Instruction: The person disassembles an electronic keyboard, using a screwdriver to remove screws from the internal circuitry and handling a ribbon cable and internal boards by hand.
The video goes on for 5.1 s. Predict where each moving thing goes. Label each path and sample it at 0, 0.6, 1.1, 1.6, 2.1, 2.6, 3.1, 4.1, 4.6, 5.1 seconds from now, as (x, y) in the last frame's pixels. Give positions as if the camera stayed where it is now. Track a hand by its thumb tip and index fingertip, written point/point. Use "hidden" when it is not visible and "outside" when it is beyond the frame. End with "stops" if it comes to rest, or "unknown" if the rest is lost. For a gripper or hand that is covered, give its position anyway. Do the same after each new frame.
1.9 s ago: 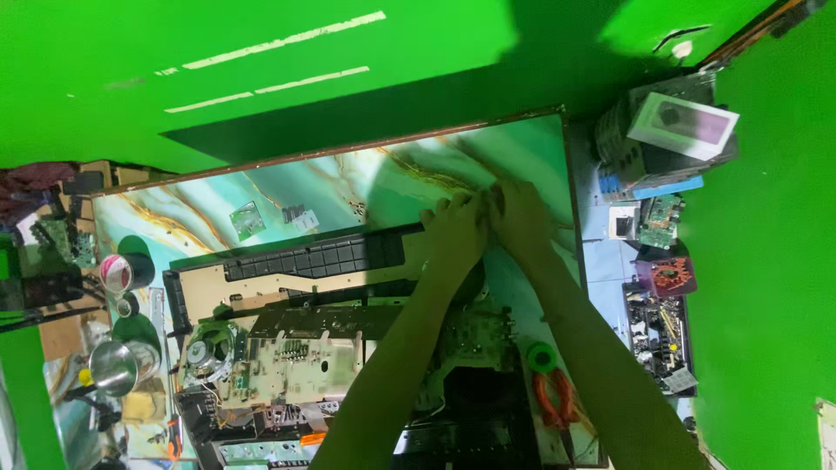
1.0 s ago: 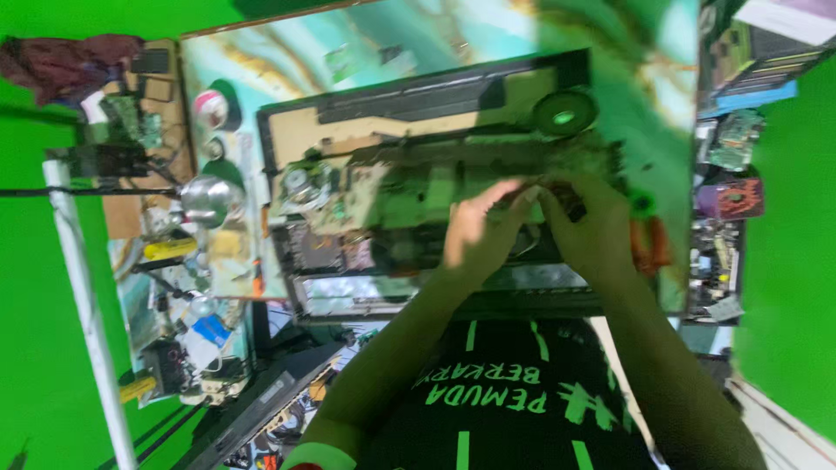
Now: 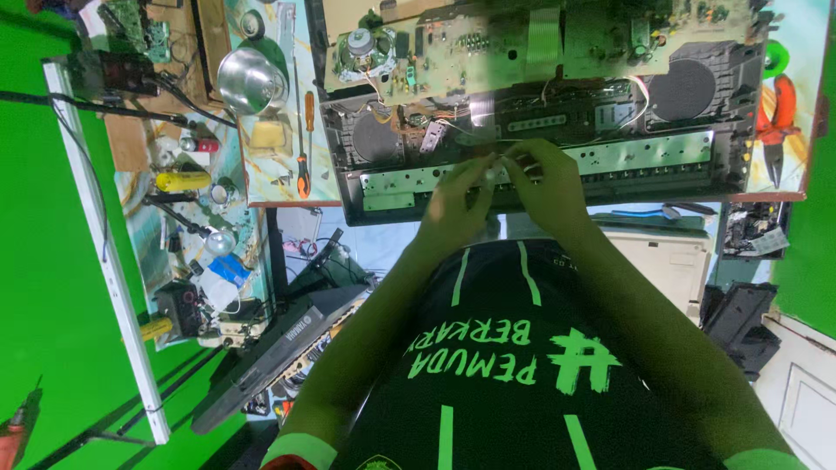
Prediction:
small circuit board with white wires: (432, 136) (436, 143) (448, 143) (459, 142) (472, 141) (470, 134) hidden hidden hidden hidden
left hand: (491, 181)/(494, 153) (448, 180)/(442, 131) (445, 170)/(461, 134) (453, 180)/(461, 133) (461, 177)/(474, 133) (462, 166)/(471, 126) (458, 179)/(469, 136) (457, 187)/(470, 137) (457, 187)/(471, 140) (472, 180)/(479, 146)
right hand: (506, 165)/(509, 155) (479, 171)/(484, 159) (468, 174)/(476, 184) (469, 157)/(500, 136) (481, 161)/(501, 141) (477, 163)/(493, 149) (491, 155)/(496, 147) (490, 162)/(512, 159) (485, 146)/(502, 155) (484, 151)/(512, 154)

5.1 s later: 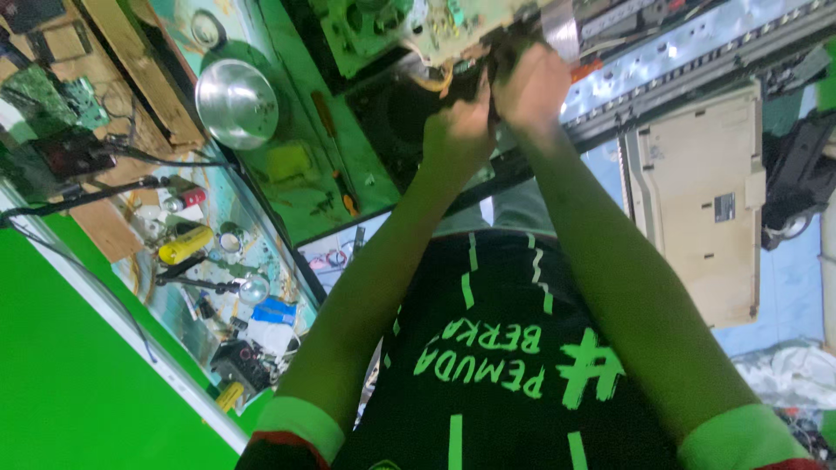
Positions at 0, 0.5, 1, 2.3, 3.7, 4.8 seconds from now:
left hand: (491, 105)/(489, 57) (489, 132)/(486, 73) (484, 119)/(484, 79) (489, 93)/(476, 110) (450, 113)/(457, 86) (435, 124)/(454, 75)
right hand: (490, 64)/(527, 53) (515, 70)/(524, 73) (502, 89)/(519, 68) (508, 100)/(512, 90) (479, 70)/(484, 59) (479, 109)/(485, 79)

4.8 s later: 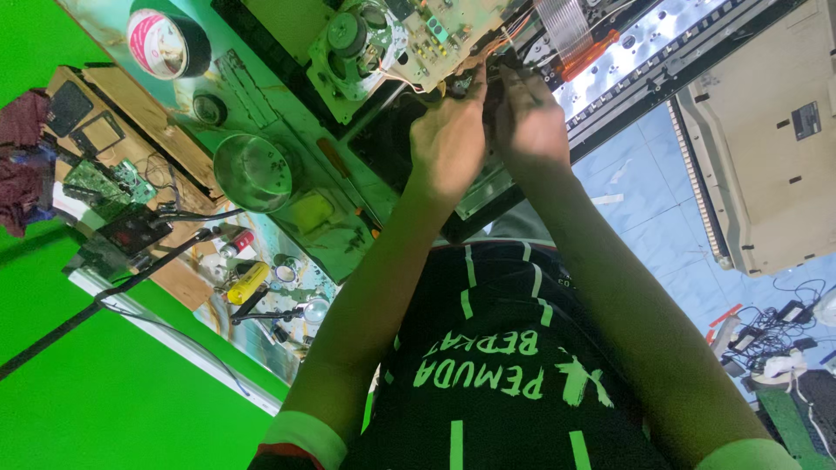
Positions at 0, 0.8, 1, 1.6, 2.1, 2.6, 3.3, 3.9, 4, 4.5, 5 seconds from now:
left hand: (460, 126)/(469, 67) (471, 114)/(470, 60) (476, 105)/(465, 61) (473, 98)/(475, 51) (487, 115)/(481, 67) (502, 102)/(505, 72) (493, 110)/(496, 64) (494, 104)/(491, 46) (482, 105)/(491, 53) (496, 108)/(492, 68) (496, 108)/(484, 58)
right hand: (505, 99)/(505, 65) (485, 94)/(493, 52) (483, 78)/(491, 49) (489, 86)/(490, 51) (544, 95)/(552, 83) (525, 86)/(531, 49) (517, 77)/(512, 49) (515, 68)/(512, 53) (511, 61)/(511, 52) (517, 55)/(526, 52) (509, 54)/(517, 38)

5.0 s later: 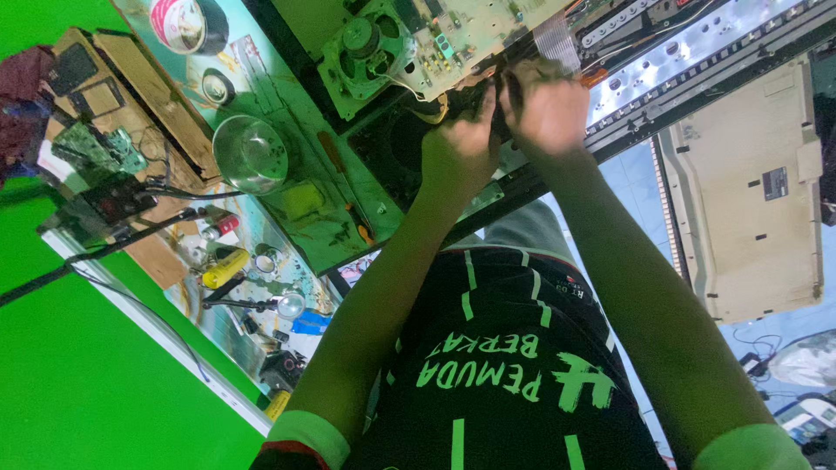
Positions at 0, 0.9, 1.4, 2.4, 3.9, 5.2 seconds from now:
left hand: (493, 132)/(487, 85) (473, 91)/(473, 45) (485, 91)/(484, 32) (492, 80)/(488, 22) (478, 88)/(477, 35) (483, 88)/(476, 36)
right hand: (510, 84)/(519, 71) (492, 49)/(496, 43) (508, 32)/(515, 20) (505, 29)/(514, 15) (494, 51)/(501, 40) (494, 59)/(489, 30)

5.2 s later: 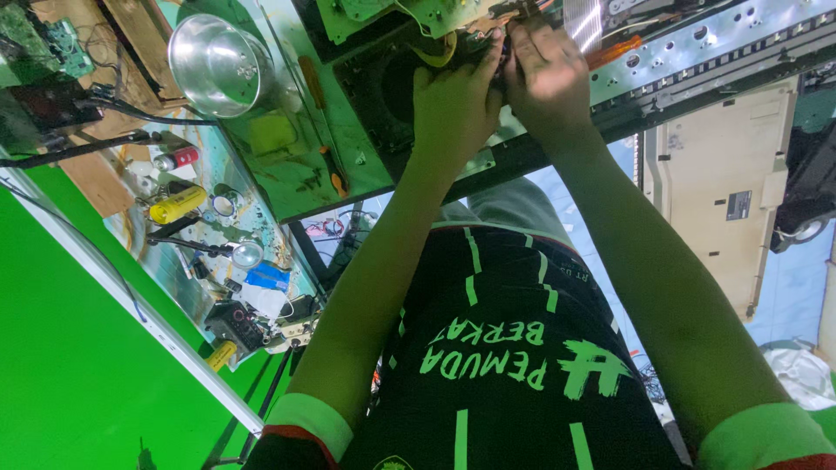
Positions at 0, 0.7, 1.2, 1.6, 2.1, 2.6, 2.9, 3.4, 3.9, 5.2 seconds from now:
orange-handled screwdriver: (620, 50) (620, 50) (620, 50) (633, 13) (632, 16) outside outside (775, 74) outside outside
left hand: (496, 85)/(501, 28) (493, 95)/(500, 33) (531, 65)/(515, 67) (588, 49)/(582, 38) (611, 36)/(601, 11) (626, 17)/outside (647, 42)/outside (552, 59)/(565, 7) (519, 26)/outside (518, 10)/(513, 5)
right hand: (514, 56)/(516, 24) (521, 50)/(526, 47) (567, 59)/(567, 48) (618, 38)/(625, 33) (663, 25)/outside outside outside (584, 53)/(587, 28) (558, 10)/(549, 5) outside

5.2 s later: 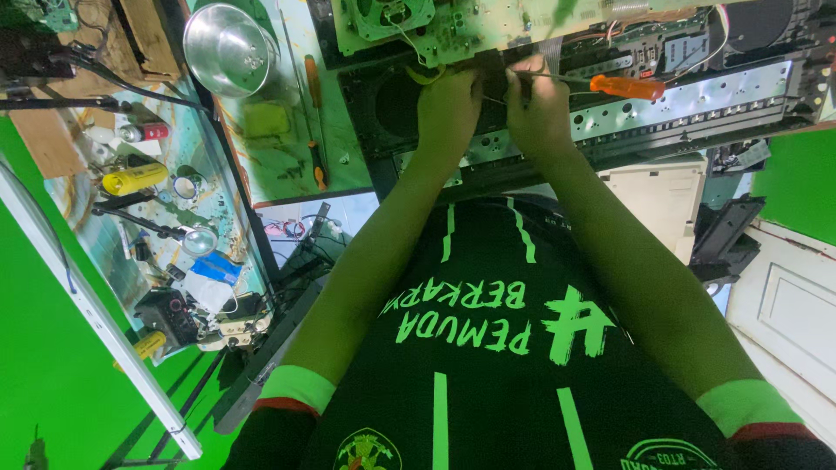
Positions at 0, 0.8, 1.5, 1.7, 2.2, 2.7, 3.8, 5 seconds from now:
orange-handled screwdriver: (601, 84) (553, 81) (533, 37) (519, 9) (530, 15) (544, 18) (541, 29) outside
left hand: (481, 80)/(479, 75) (478, 85)/(483, 74) (527, 54)/(534, 30) (515, 33)/(522, 0) (502, 46)/(512, 37) (526, 46)/(529, 11) (542, 34)/(542, 16) (552, 7)/outside
right hand: (511, 75)/(515, 73) (504, 78)/(505, 76) (510, 73)/(505, 49) (575, 33)/(570, 4) (555, 20)/outside (567, 41)/outside (560, 34)/outside outside

